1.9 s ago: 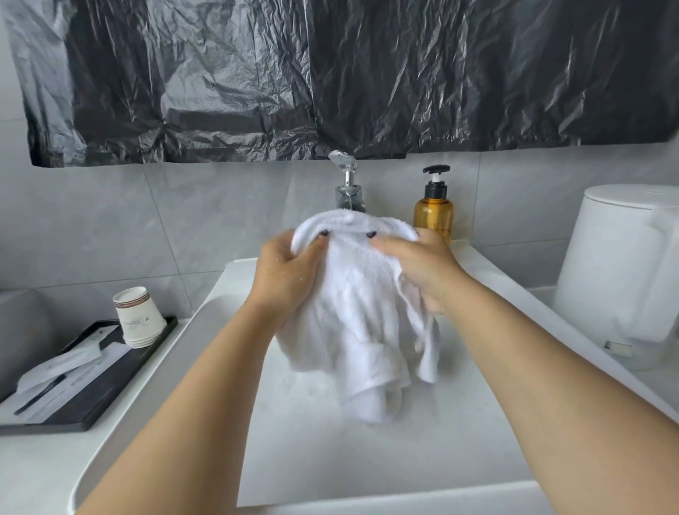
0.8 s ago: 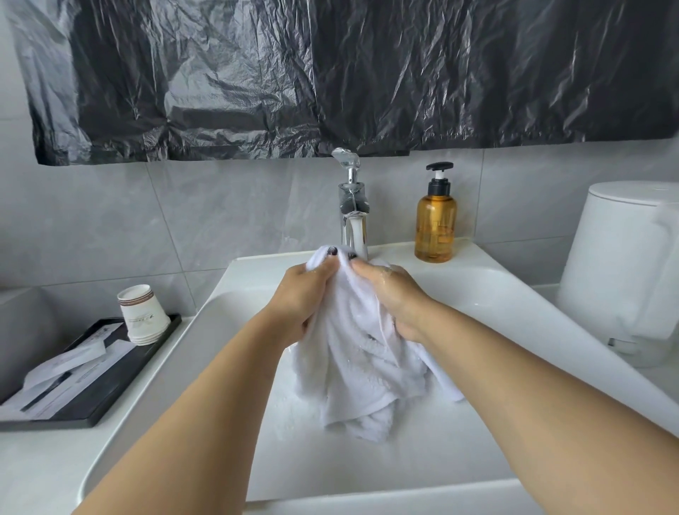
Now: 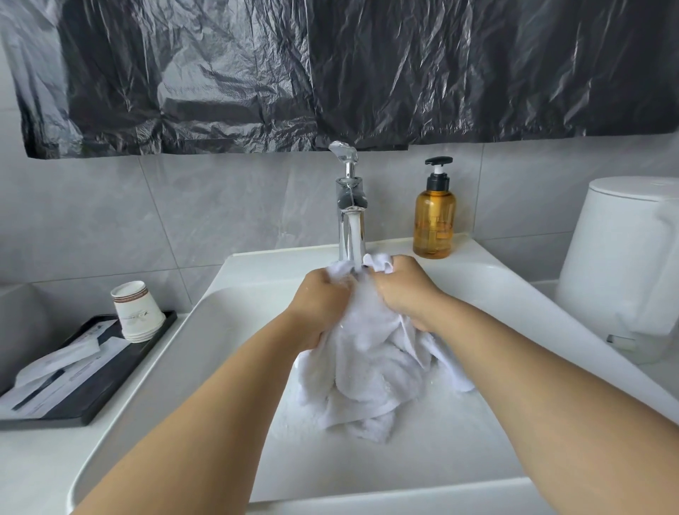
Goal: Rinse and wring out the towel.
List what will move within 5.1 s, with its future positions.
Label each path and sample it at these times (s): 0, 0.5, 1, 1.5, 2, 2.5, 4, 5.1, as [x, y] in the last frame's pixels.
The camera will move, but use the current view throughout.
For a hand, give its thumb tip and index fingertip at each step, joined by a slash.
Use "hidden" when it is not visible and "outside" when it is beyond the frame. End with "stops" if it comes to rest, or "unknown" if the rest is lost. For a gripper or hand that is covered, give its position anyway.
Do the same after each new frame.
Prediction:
white towel: [364, 353] [361, 351] [358, 344] [353, 340] [343, 330] [367, 360] [349, 310] [371, 351]
left hand: [351, 283]/[370, 288] [342, 277]/[353, 280] [328, 262]/[336, 265] [354, 280]/[345, 279] [322, 252]/[322, 243] [388, 341]/[366, 326] [307, 274]/[299, 271] [399, 334]/[402, 321]
right hand: [370, 273]/[369, 281] [367, 282]/[367, 287] [343, 283]/[352, 290] [366, 277]/[371, 279] [351, 277]/[354, 285] [371, 256]/[364, 252] [350, 329]/[351, 313] [339, 275]/[345, 276]

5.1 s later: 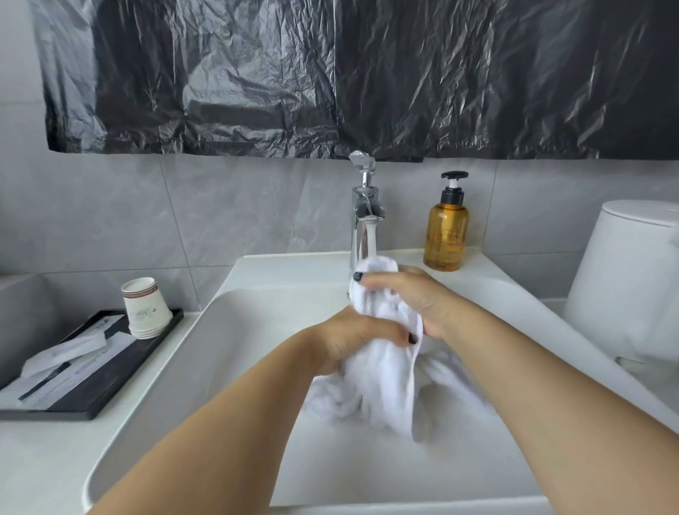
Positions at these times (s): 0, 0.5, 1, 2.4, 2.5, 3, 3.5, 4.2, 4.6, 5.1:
white towel: [382, 359] [385, 364] [389, 371] [381, 326] [378, 325] [358, 294] [305, 264] [296, 292] [325, 309] [354, 323]
left hand: [412, 343]/[413, 331] [417, 352]/[410, 339] [408, 339]/[398, 332] [437, 363]/[409, 333] [415, 358]/[402, 336] [398, 300]/[369, 283] [356, 219]/[361, 235] [355, 272]/[353, 276] [382, 291]/[367, 295] [358, 358]/[347, 341]
right hand: [353, 282]/[358, 282] [334, 262]/[350, 268] [356, 263]/[364, 270] [341, 278]/[349, 272] [340, 284]/[351, 267] [343, 251]/[346, 258] [379, 255]/[341, 304] [381, 289]/[366, 296] [375, 293]/[368, 301] [399, 235]/[396, 215]

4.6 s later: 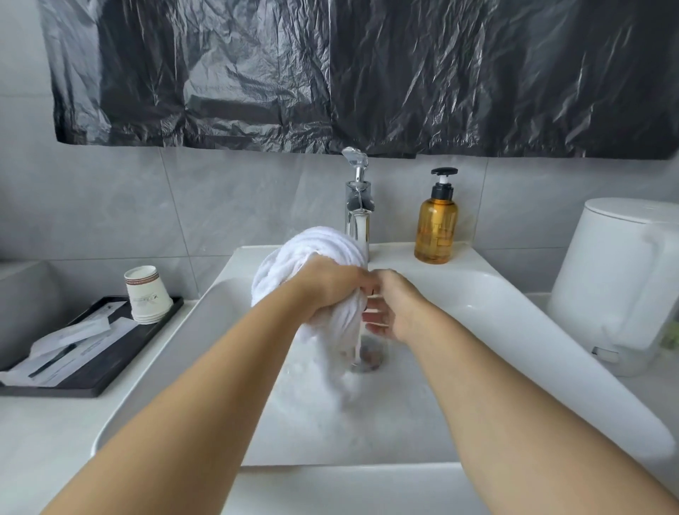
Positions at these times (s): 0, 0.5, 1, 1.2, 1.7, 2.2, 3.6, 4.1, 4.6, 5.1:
white towel: [316, 297] [344, 311] [336, 308] [328, 312] [334, 318] [410, 348] [367, 299] [368, 367] [388, 367] [388, 313]
chrome faucet lever: [355, 156] [355, 156] [352, 159] [348, 174] [352, 168] stops
left hand: [370, 281]/[356, 285] [347, 344]/[336, 327] [351, 311]/[349, 302] [346, 282]/[340, 272] [354, 301]/[366, 285] [347, 250]/[356, 270] [279, 221]/[266, 221] [273, 340]/[271, 340] [289, 340]/[300, 343] [264, 216]/[259, 207]
right hand: [365, 284]/[358, 291] [388, 229]/[386, 210] [336, 168]/[345, 150] [326, 193]/[340, 163] [368, 263]/[365, 276] [415, 223]/[403, 215] [463, 205]/[483, 196] [506, 200]/[486, 222] [522, 247]/[516, 242] [566, 178]/[555, 190]

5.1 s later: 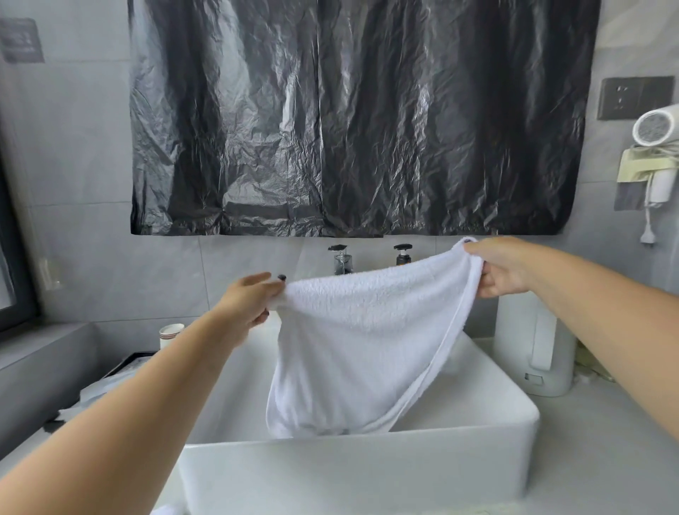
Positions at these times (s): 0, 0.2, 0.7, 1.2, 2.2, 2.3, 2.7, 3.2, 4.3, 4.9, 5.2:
white towel: [363, 342] [362, 327] [367, 351] [373, 377] [361, 379] [361, 378] [369, 356] [367, 300] [366, 396] [358, 381] [358, 378]
left hand: [283, 281]/[278, 276] [277, 248]/[272, 242] [275, 292]/[279, 287] [283, 333]/[282, 328] [283, 304]/[285, 305] [280, 306]/[282, 304] [281, 280]/[273, 252] [264, 217]/[249, 211] [275, 358]/[270, 366] [308, 396]/[306, 349] [287, 384]/[297, 381]
right hand: [461, 255]/[457, 261] [458, 239]/[454, 243] [436, 235]/[438, 245] [463, 331]/[459, 336] [494, 357]/[484, 352] [491, 343]/[480, 332] [437, 299]/[434, 275] [466, 196]/[474, 209] [466, 364]/[469, 366] [419, 398]/[395, 365] [429, 371]/[421, 378]

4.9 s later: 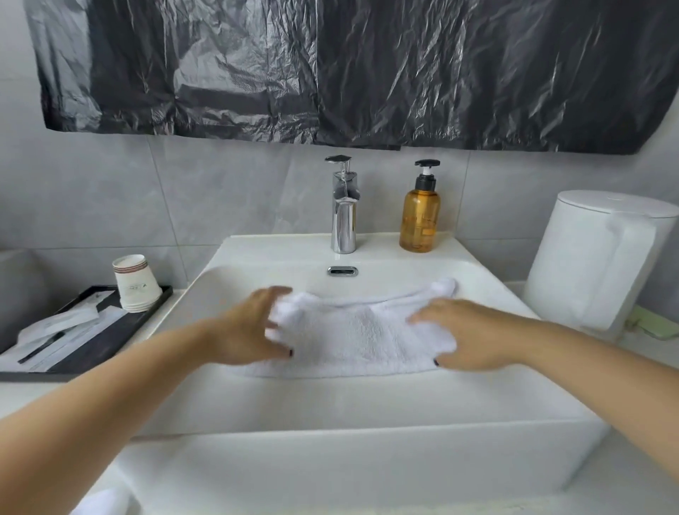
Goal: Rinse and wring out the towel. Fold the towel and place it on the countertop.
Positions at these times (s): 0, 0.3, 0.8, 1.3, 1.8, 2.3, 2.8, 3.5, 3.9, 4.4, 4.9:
white towel: [359, 336] [358, 332] [376, 361] [363, 278] [363, 345] [369, 349] [362, 350] [363, 357] [357, 359] [350, 351] [357, 311]
left hand: [294, 353]/[293, 293] [267, 337]/[282, 331] [288, 351]/[252, 312] [289, 281]/[258, 258] [290, 326]/[244, 326] [382, 380]/[367, 313] [372, 380]/[356, 331] [363, 389]/[351, 347] [361, 378]/[356, 328] [355, 353]/[341, 341] [356, 246]/[360, 252]
right hand: [435, 360]/[406, 317] [449, 326]/[438, 335] [480, 320]/[498, 318] [444, 257]/[463, 241] [435, 326]/[465, 320] [420, 331]/[446, 317] [326, 162]/[331, 154] [371, 201]/[367, 198] [377, 343]/[376, 336] [364, 333]/[388, 313] [362, 238]/[348, 257]

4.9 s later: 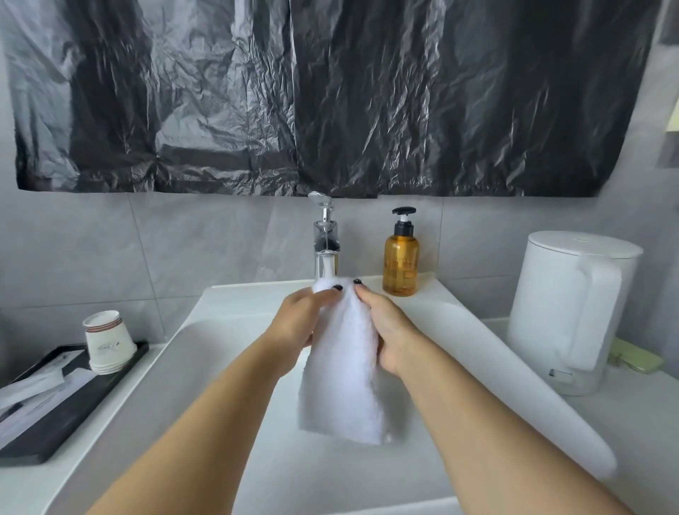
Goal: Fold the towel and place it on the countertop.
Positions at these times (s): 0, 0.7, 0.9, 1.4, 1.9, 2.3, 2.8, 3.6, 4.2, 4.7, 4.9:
white towel: [344, 363] [335, 351] [324, 355] [334, 368] [338, 367] [325, 332] [315, 304] [343, 317] [318, 315] [344, 328] [344, 326]
left hand: [339, 295]/[344, 301] [361, 337]/[360, 316] [354, 348]/[341, 329] [366, 357]/[361, 352] [374, 352]/[355, 342] [342, 307]/[321, 313] [302, 302]/[294, 307] [355, 284]/[351, 298] [319, 296]/[326, 304] [347, 307]/[344, 307] [354, 313]/[350, 307]
right hand: [345, 287]/[332, 305] [340, 265]/[345, 281] [310, 276]/[354, 289] [311, 299]/[313, 286] [313, 301]/[323, 293] [339, 285]/[333, 294] [311, 346]/[328, 322] [354, 360]/[364, 357] [339, 341]/[345, 286] [340, 369]/[346, 365] [334, 375]/[343, 373]

